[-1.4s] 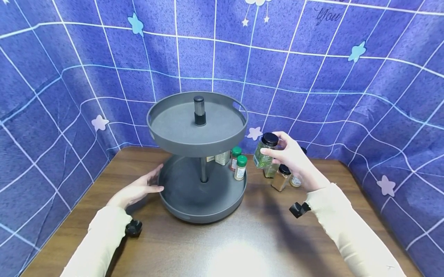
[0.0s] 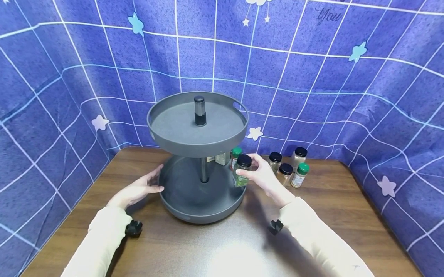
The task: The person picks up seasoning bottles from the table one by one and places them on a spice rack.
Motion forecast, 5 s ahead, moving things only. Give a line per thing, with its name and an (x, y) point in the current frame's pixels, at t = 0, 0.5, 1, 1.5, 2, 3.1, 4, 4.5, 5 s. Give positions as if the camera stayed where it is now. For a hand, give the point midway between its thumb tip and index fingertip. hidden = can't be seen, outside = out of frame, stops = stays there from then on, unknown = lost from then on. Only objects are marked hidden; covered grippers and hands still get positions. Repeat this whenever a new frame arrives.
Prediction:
black-lidded jar of green herbs: (241, 172) (239, 176) (238, 180) stops
right hand: (236, 165) (232, 170) (232, 174) (232, 174) (233, 174) (255, 157) (290, 151) (297, 155) (300, 160)

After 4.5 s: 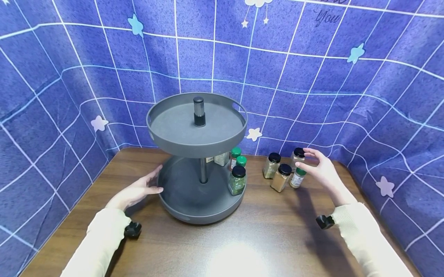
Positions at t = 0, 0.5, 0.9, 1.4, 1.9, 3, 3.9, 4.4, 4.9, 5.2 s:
green-capped white-label spice bottle: (298, 178) (298, 178) (298, 178) (298, 175) (298, 175) (298, 176) (299, 172) (300, 168) (300, 163) (300, 163)
right hand: (296, 155) (299, 160) (297, 164) (297, 165) (296, 166) (296, 167) (296, 162) (297, 158) (297, 153) (296, 153)

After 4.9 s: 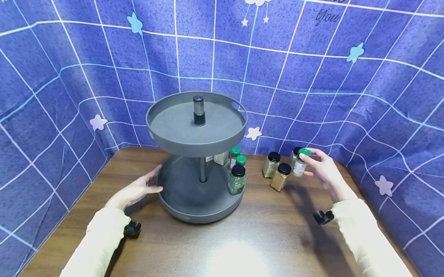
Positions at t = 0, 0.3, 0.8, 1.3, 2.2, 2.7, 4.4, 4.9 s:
green-capped white-label spice bottle: (300, 162) (300, 161) (297, 160) (289, 159) (268, 159) (255, 162) (230, 190) (231, 192)
right hand: (297, 153) (296, 152) (293, 150) (284, 149) (264, 148) (251, 152) (224, 183) (224, 187)

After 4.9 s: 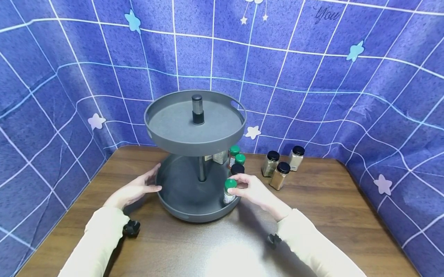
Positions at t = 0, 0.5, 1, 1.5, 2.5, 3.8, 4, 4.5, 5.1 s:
right hand: (223, 186) (224, 187) (226, 186) (233, 183) (242, 180) (238, 188) (238, 188) (238, 187) (238, 184)

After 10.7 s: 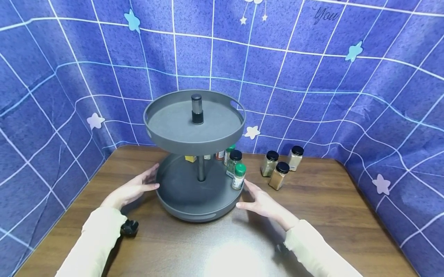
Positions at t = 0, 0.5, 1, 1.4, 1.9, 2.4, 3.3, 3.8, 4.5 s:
right hand: (236, 191) (236, 187) (236, 183) (237, 179) (236, 174) (236, 173) (248, 168) (263, 158) (278, 158)

